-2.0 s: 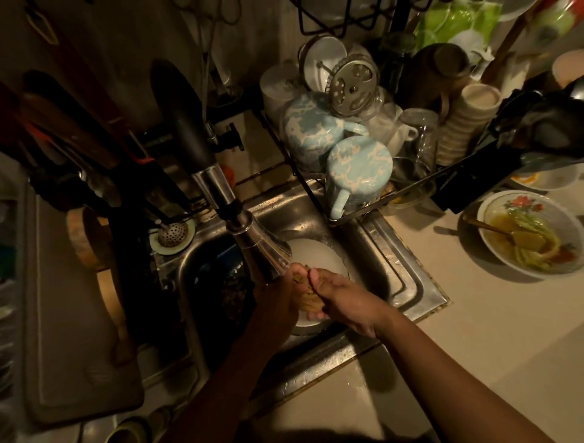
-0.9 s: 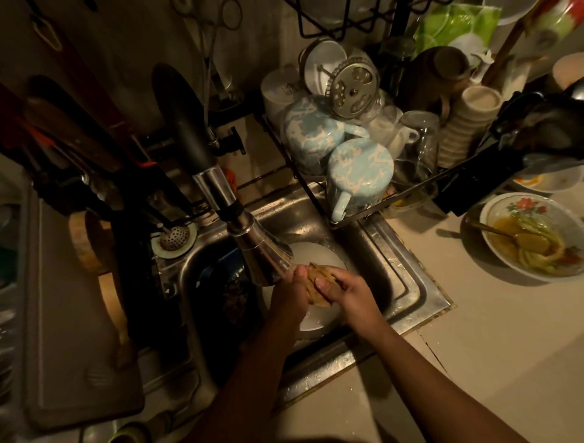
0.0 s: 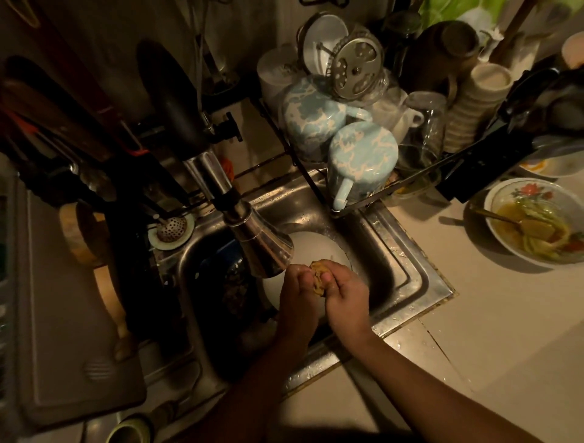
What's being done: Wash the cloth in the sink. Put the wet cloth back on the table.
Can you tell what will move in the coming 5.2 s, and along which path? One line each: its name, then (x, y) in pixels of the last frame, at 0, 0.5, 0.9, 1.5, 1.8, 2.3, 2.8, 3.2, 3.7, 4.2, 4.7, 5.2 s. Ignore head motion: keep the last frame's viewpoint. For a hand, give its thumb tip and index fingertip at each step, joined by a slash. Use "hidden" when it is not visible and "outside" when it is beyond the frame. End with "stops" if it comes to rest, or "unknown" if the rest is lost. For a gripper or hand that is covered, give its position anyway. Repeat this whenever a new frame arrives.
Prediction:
yellow-brown cloth: (318, 277) (318, 278) (316, 280) (312, 265) (305, 263) (310, 279) (308, 283) (309, 291) (305, 292) (307, 294) (581, 372) outside
left hand: (304, 268)/(311, 269) (302, 270)/(312, 269) (303, 274)/(317, 272) (297, 265)/(296, 257) (295, 260)/(298, 254) (297, 270)/(315, 273) (294, 274)/(313, 272) (294, 279)/(301, 282) (288, 280)/(298, 285) (299, 268)/(308, 275) (581, 383)/(569, 334) unknown
right hand: (327, 274)/(316, 263) (325, 271)/(314, 263) (320, 270)/(312, 264) (303, 268)/(298, 268) (298, 260)/(288, 250) (311, 273)/(300, 264) (303, 279)/(299, 268) (307, 270)/(296, 286) (307, 287)/(296, 282) (313, 282)/(306, 287) outside/(571, 331) outside

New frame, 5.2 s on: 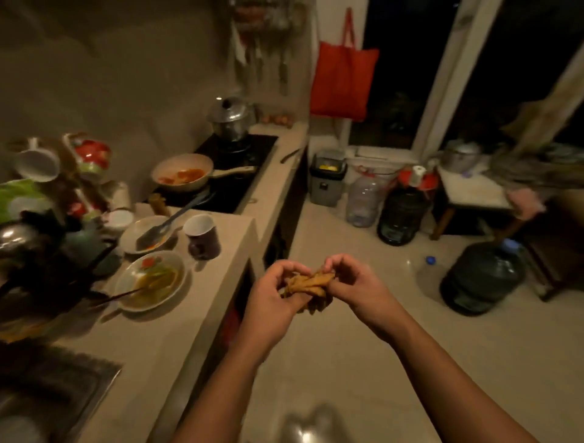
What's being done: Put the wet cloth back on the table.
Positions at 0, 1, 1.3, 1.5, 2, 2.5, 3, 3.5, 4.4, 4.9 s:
yellow-brown cloth: (308, 285) (581, 233) outside outside outside outside outside outside outside outside
left hand: (309, 294)/(310, 273) outside outside outside outside outside outside outside outside outside
right hand: (322, 286)/(321, 275) outside outside outside outside outside outside outside outside outside

